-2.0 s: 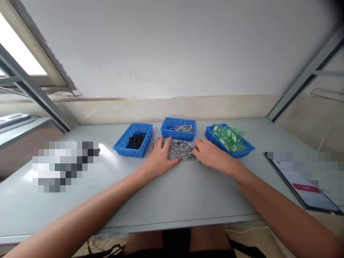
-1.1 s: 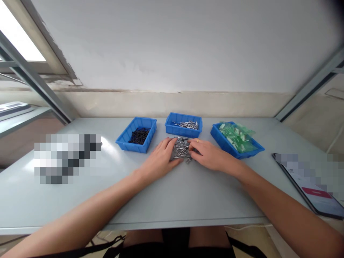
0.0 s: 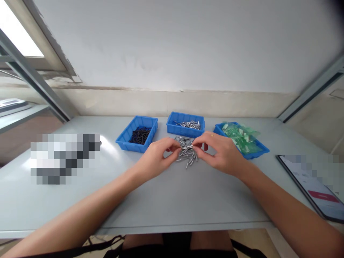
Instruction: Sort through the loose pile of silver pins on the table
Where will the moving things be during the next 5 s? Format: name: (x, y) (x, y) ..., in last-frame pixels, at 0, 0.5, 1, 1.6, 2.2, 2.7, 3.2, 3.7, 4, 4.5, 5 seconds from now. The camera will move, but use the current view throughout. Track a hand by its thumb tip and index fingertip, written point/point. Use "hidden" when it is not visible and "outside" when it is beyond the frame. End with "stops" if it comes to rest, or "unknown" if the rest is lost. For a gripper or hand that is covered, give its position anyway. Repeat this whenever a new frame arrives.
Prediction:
left hand: (179, 151)/(180, 152) (175, 146)/(176, 148) (177, 148)/(177, 150) (177, 149)/(179, 150) (178, 148)/(179, 149) (178, 149)/(179, 150) (181, 156)/(182, 158) (182, 152)/(183, 151) (182, 152)/(184, 152) (183, 162)/(184, 164) (184, 157)/(186, 157)
right hand: (197, 149)/(193, 149) (194, 147)/(189, 146) (193, 155)/(190, 156) (193, 155)/(191, 157) (194, 155)/(192, 157) (197, 150)/(195, 152) (197, 149)/(194, 149) (191, 154)/(189, 155) (189, 156)/(186, 154) (189, 160)/(188, 160) (194, 149)/(194, 150)

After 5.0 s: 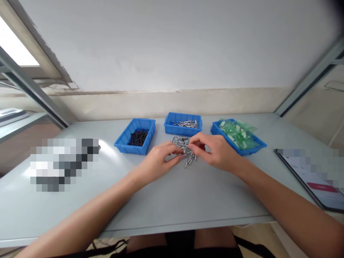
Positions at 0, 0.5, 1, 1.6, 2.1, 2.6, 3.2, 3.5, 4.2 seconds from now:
left hand: (182, 157)/(184, 156) (176, 147)/(175, 148) (177, 147)/(177, 148) (178, 148)/(178, 151) (179, 152)/(180, 154) (177, 149)/(178, 149) (177, 150)/(178, 150) (179, 151)/(179, 150) (179, 151)/(181, 150)
right hand: (191, 148)/(191, 149) (189, 152)/(188, 152) (192, 149)/(192, 150) (194, 144)/(191, 144) (194, 145)/(190, 145) (189, 153)/(188, 154) (189, 155)/(188, 156) (189, 154)/(188, 155) (187, 155)/(183, 151)

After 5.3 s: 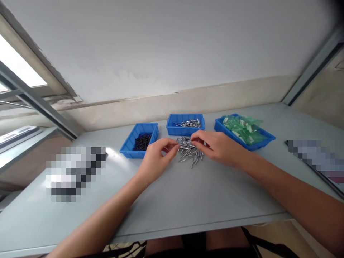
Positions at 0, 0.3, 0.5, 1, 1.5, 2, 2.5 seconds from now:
left hand: (178, 148)/(179, 149) (177, 146)/(178, 148) (177, 147)/(178, 148) (177, 158)/(178, 150) (168, 154)/(172, 152) (176, 152)/(179, 148) (181, 153)/(182, 152)
right hand: (196, 145)/(193, 144) (195, 151)/(191, 149) (194, 155)/(190, 153) (200, 138)/(196, 124) (195, 145)/(188, 139) (192, 150)/(187, 145) (193, 150)/(190, 152)

